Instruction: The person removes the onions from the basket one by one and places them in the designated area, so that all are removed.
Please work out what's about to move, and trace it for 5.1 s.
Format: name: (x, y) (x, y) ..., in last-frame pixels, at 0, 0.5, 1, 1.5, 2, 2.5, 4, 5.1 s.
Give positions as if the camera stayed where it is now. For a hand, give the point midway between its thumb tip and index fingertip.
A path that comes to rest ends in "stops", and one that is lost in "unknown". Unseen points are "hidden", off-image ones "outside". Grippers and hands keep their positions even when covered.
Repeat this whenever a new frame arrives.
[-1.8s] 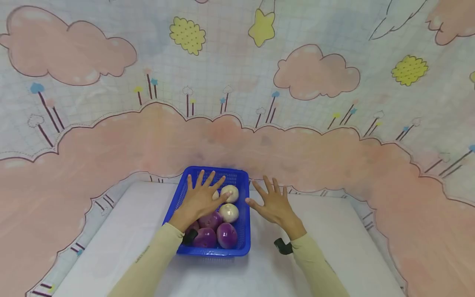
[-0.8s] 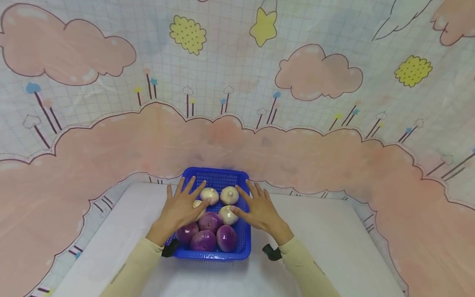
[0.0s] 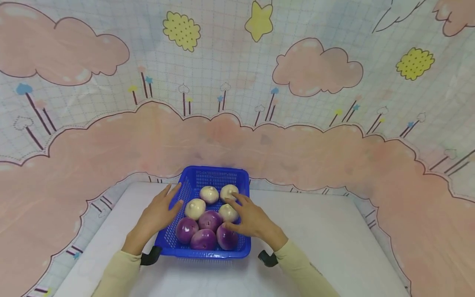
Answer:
purple and white onion: (227, 238) (227, 238) (227, 238) (225, 236) (224, 237) (224, 237) (250, 197) (266, 198)
left hand: (176, 193) (167, 201) (166, 208) stops
right hand: (220, 211) (216, 221) (213, 228) (212, 235) (213, 237) (214, 236) (245, 198) (262, 197)

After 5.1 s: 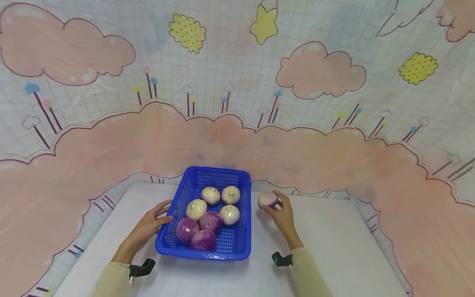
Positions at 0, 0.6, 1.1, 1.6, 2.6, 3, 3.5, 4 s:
right hand: (264, 199) (265, 202) (265, 203) (267, 200) (251, 205) (235, 207) (214, 220) (204, 229)

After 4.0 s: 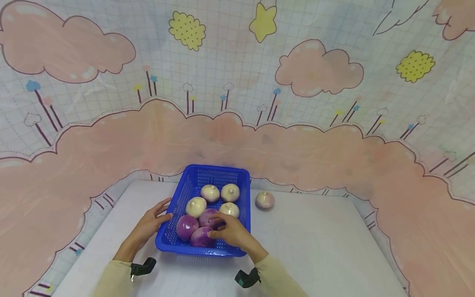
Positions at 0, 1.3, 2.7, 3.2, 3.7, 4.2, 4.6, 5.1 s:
purple and cream onion: (203, 238) (204, 238) (240, 198) (256, 197) (267, 200) (279, 200) (285, 204) (289, 203)
right hand: (204, 226) (200, 232) (239, 199) (255, 200) (266, 202) (277, 202) (283, 204) (284, 204)

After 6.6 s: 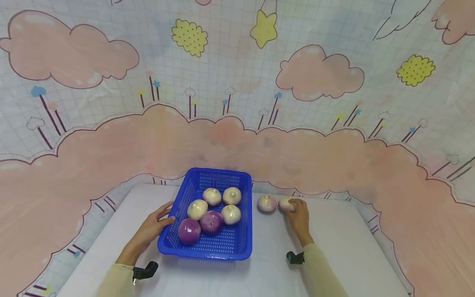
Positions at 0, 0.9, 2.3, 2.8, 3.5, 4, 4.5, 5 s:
right hand: (283, 205) (280, 202) (237, 199) (222, 202) (209, 211) (206, 212) (203, 215) (201, 219)

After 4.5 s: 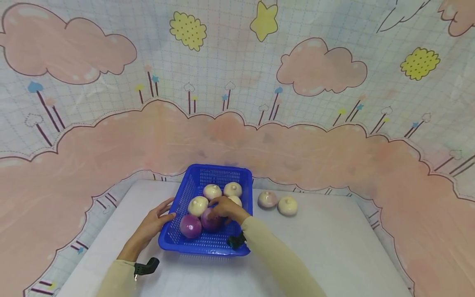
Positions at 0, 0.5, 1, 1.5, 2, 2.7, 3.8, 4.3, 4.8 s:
purple and white onion: (212, 219) (214, 219) (210, 216) (212, 212) (217, 211) (225, 207) (251, 201) (269, 204) (282, 208)
right hand: (203, 212) (202, 215) (199, 211) (203, 206) (209, 204) (221, 200) (248, 198) (266, 203) (279, 208)

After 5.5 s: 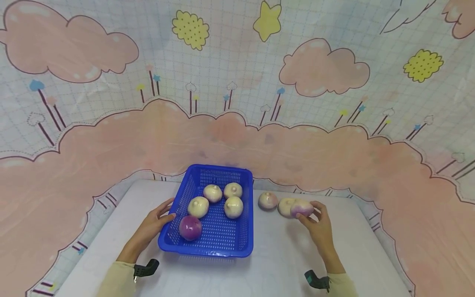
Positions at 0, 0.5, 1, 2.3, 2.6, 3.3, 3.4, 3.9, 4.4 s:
purple and white onion: (301, 210) (309, 209) (312, 209) (308, 210) stops
right hand: (298, 209) (306, 209) (310, 209) (309, 210) (313, 208) (306, 204) (304, 203) (294, 197) (274, 198)

